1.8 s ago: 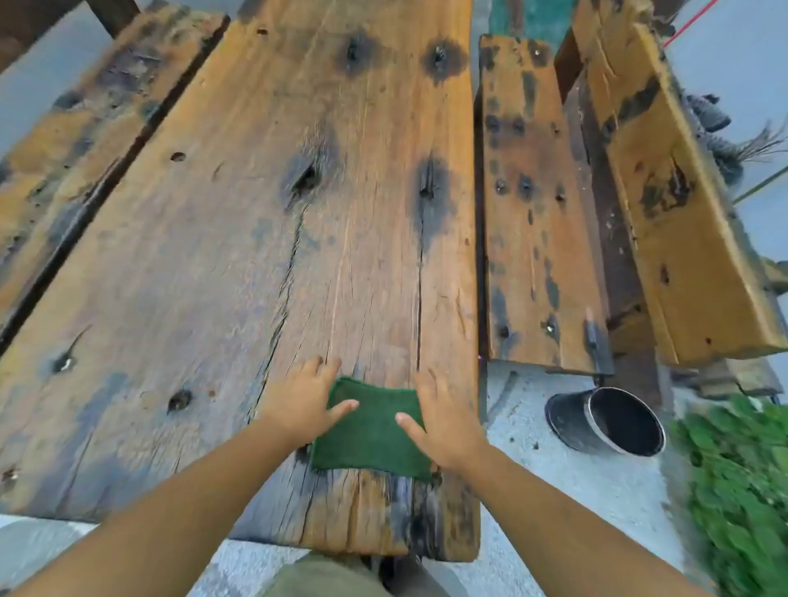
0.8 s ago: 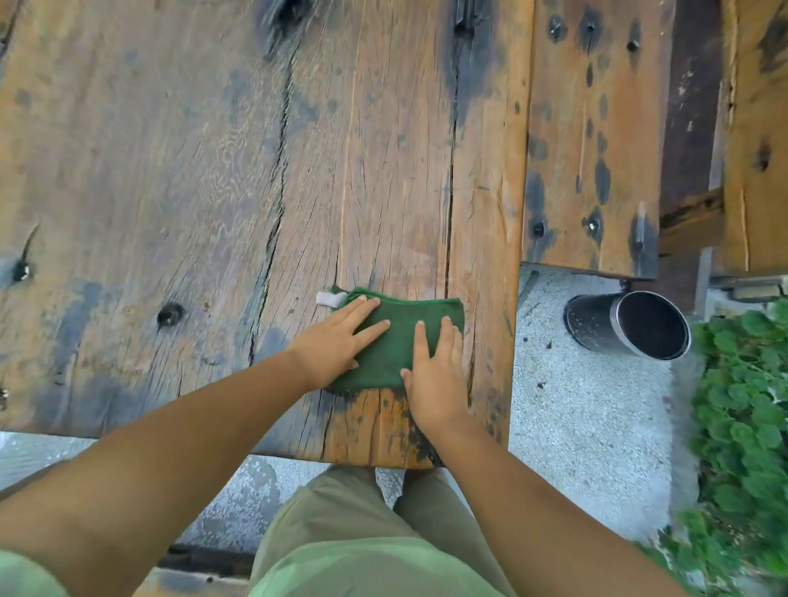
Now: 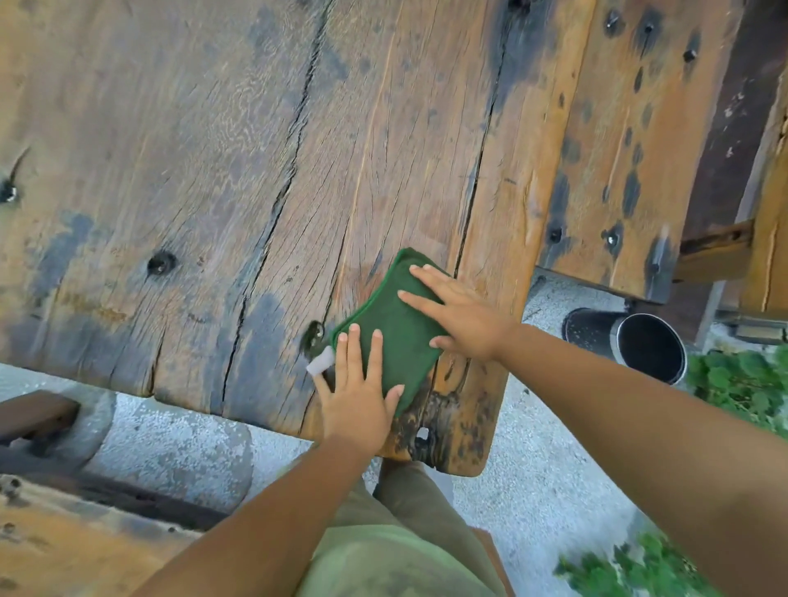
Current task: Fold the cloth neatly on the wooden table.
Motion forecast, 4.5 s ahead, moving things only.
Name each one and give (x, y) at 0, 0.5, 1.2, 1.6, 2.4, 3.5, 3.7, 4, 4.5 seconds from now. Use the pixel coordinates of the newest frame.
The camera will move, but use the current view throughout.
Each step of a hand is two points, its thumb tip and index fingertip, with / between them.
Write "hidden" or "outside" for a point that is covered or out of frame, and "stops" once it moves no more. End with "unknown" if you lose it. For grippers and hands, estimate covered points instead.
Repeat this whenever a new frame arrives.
green cloth: (394, 330) (398, 323) (404, 324) (402, 324) (407, 314) (403, 330) (400, 330) (404, 323) (408, 319)
left hand: (399, 382)/(370, 334) (424, 379)/(378, 346) (389, 273)/(380, 277) (383, 259)/(387, 247) (371, 283)/(376, 277) (369, 314)/(369, 309) (381, 305)/(384, 283) (376, 291)/(377, 281) (376, 294)/(372, 294)
right hand: (433, 340)/(404, 287) (433, 324)/(384, 282) (457, 279)/(461, 260) (460, 284)/(458, 272) (456, 304)/(456, 290) (442, 342)/(448, 338) (430, 319)/(446, 305) (437, 303)/(450, 311) (438, 295)/(451, 300)

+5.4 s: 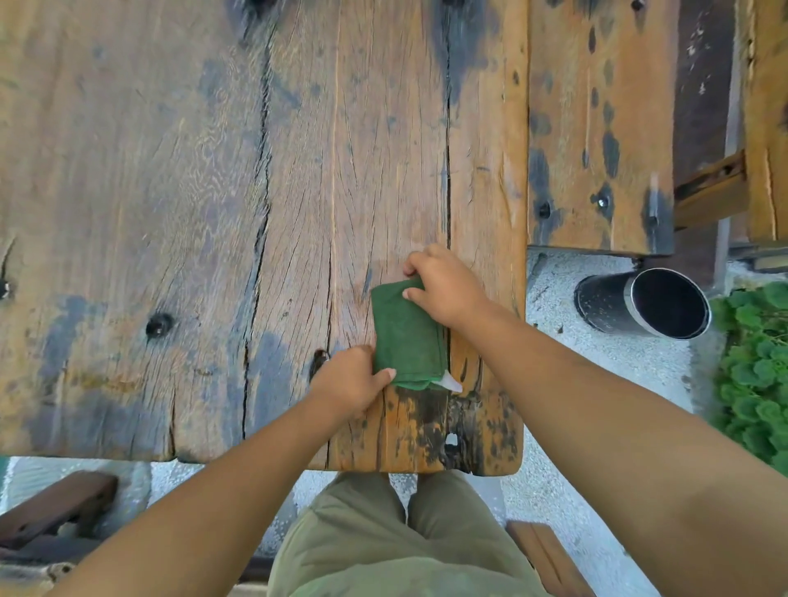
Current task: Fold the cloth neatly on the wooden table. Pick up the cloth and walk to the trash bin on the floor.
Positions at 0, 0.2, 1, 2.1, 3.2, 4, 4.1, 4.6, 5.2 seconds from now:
green cloth: (409, 334) (409, 334) (409, 328) (410, 353) (778, 430) outside outside outside (691, 354)
left hand: (389, 369)/(372, 374) (370, 325)/(359, 328) (386, 306)/(387, 283) (386, 346)/(390, 315) (750, 422)/(768, 395) outside outside outside (689, 353)/(703, 347)
right hand: (406, 291)/(409, 273) (428, 285)/(441, 274) (432, 304)/(446, 295) (424, 349)/(431, 323) outside outside outside outside (701, 352)/(692, 340)

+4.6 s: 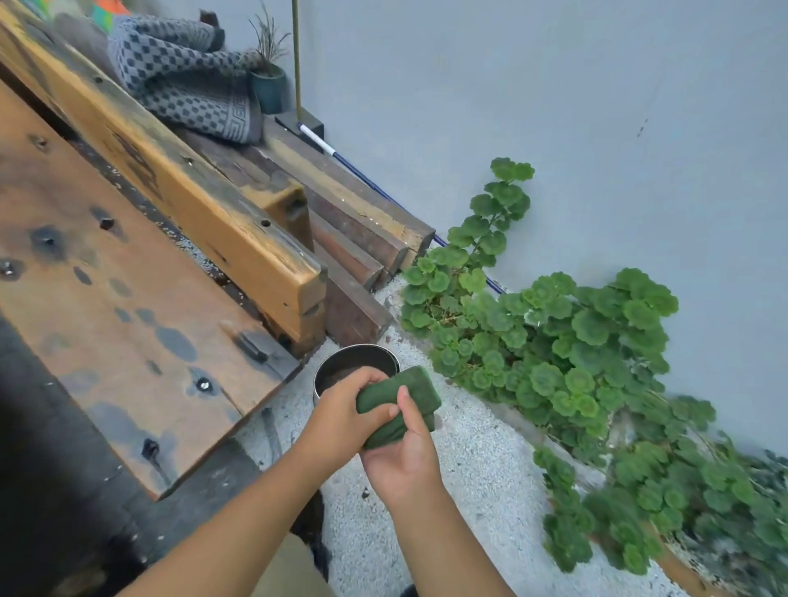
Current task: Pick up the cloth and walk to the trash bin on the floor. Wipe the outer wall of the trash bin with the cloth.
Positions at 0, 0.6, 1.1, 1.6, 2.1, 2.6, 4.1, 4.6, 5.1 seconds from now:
green cloth: (400, 404) (394, 410) (389, 425) (397, 429) (398, 440) (402, 429) (401, 421) (384, 407) (371, 407)
black trash bin with metal rim: (356, 375) (356, 375) (356, 375) (356, 375) (354, 381) (358, 414) (362, 421) (369, 432) (368, 432)
left hand: (394, 408)/(393, 391) (389, 414)/(394, 397) (385, 430)/(386, 417) (388, 410)/(377, 385) (362, 403)/(361, 405) (364, 386)/(360, 388) (350, 378)/(343, 393) (353, 383)/(353, 390) (348, 387)/(350, 383)
right hand: (394, 392)/(372, 388) (395, 404)/(386, 396) (392, 419)/(379, 412) (401, 423)/(393, 417) (402, 434)/(396, 429) (404, 422)/(400, 415) (396, 412)/(407, 414) (377, 395)/(382, 394) (367, 398)/(378, 395)

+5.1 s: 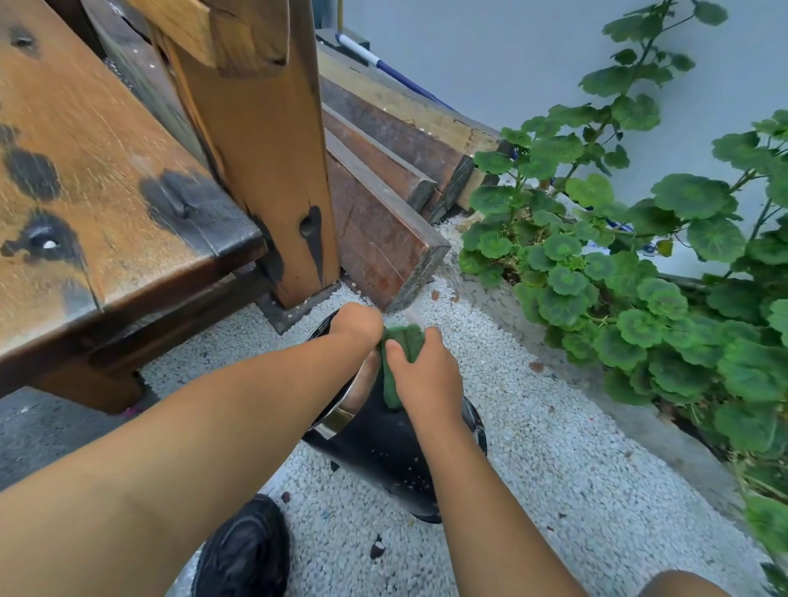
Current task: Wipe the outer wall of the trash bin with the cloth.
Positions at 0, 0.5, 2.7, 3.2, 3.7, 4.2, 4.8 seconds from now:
green cloth: (401, 361) (460, 414) (486, 399) (487, 428) (491, 380) (455, 320) (427, 338)
black trash bin with metal rim: (392, 431) (388, 419) (406, 390) (397, 401) (403, 399) (410, 406) (394, 407)
left hand: (360, 322)/(366, 321) (354, 316)/(361, 313) (375, 296)/(379, 307) (394, 369)/(380, 356) (403, 324)/(375, 296) (409, 307)/(394, 319) (397, 308)/(382, 309)
right hand: (394, 339)/(417, 341) (456, 395)/(476, 398) (481, 376)/(502, 380) (485, 406)/(499, 415) (481, 350)/(499, 361) (454, 291)/(466, 299) (419, 318)/(442, 328)

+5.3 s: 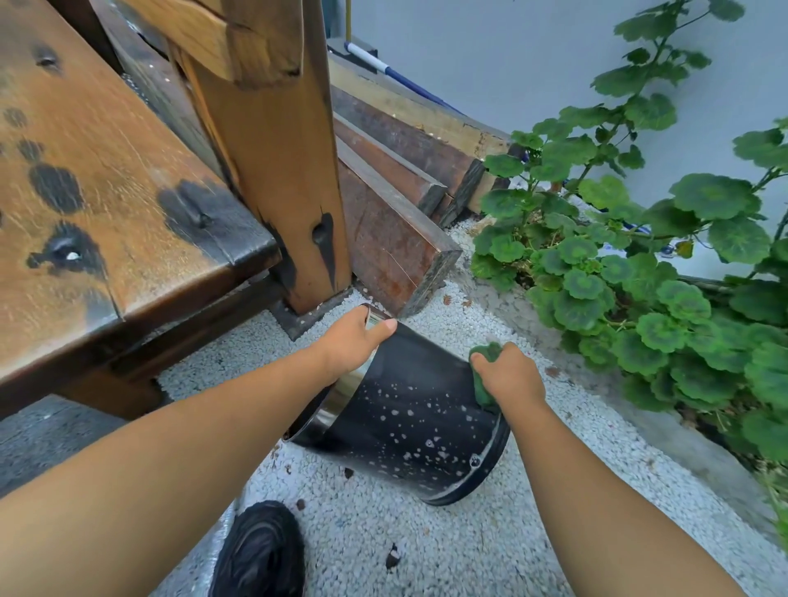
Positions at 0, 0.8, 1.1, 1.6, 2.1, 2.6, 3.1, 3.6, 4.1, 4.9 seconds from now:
green cloth: (486, 372) (403, 350) (406, 343) (470, 376) (491, 384) (410, 354) (400, 367) (469, 396) (470, 394) (399, 393)
black trash bin with metal rim: (400, 410) (413, 406) (415, 396) (395, 398) (400, 396) (388, 422) (387, 414) (387, 411) (390, 415) (391, 420)
left hand: (396, 317)/(365, 302) (397, 300)/(408, 331) (411, 291)/(420, 333) (412, 329)/(370, 297) (408, 329)/(406, 331) (364, 321)/(368, 345) (393, 325)/(368, 327) (391, 355)/(390, 347) (373, 346)/(364, 374) (367, 334)/(373, 360)
right hand: (477, 353)/(500, 357) (409, 322)/(421, 329) (402, 330)/(431, 327) (466, 358)/(492, 365) (493, 368)/(513, 375) (411, 326)/(425, 328) (394, 350)/(421, 348) (468, 380)/(490, 386) (470, 367)/(484, 370) (393, 372)/(422, 370)

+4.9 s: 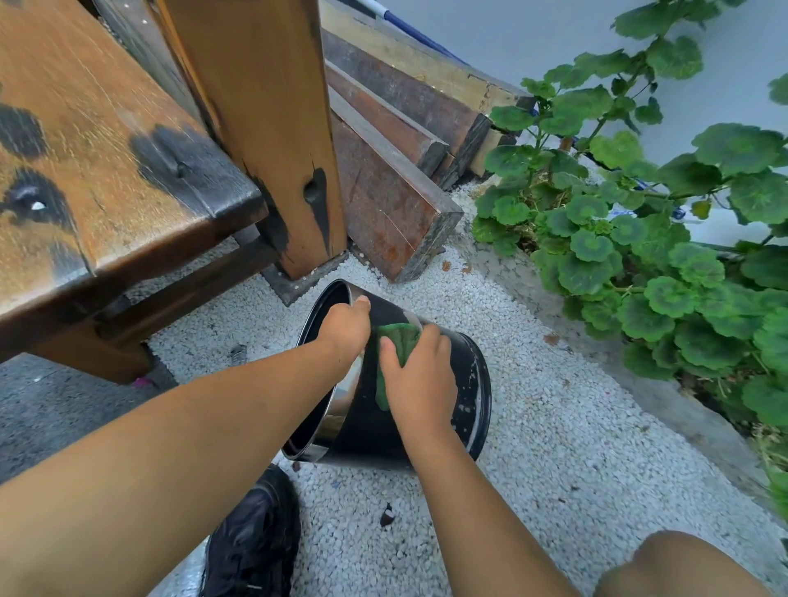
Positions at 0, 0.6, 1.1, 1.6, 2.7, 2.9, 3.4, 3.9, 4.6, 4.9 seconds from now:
green cloth: (394, 357) (474, 388) (469, 379) (403, 355) (494, 412) (479, 422) (577, 364) (521, 357) (417, 324) (484, 364)
black trash bin with metal rim: (385, 384) (385, 384) (392, 382) (405, 371) (392, 369) (390, 378) (415, 375) (400, 406) (409, 406) (409, 403)
left hand: (362, 297)/(367, 324) (394, 341)/(384, 345) (398, 337)/(365, 342) (400, 301)/(392, 322) (369, 306)/(345, 304) (382, 335)/(379, 326) (376, 310)/(381, 300) (377, 304)/(360, 314) (405, 268)/(390, 293) (398, 293)/(382, 304)
right hand: (388, 335)/(419, 334) (471, 370)/(494, 376) (474, 351)/(487, 351) (393, 338)/(425, 332) (501, 383)/(492, 389) (481, 391)/(472, 398) (583, 322)/(557, 324) (515, 320)/(516, 339) (404, 292)/(430, 303) (466, 338)/(490, 346)

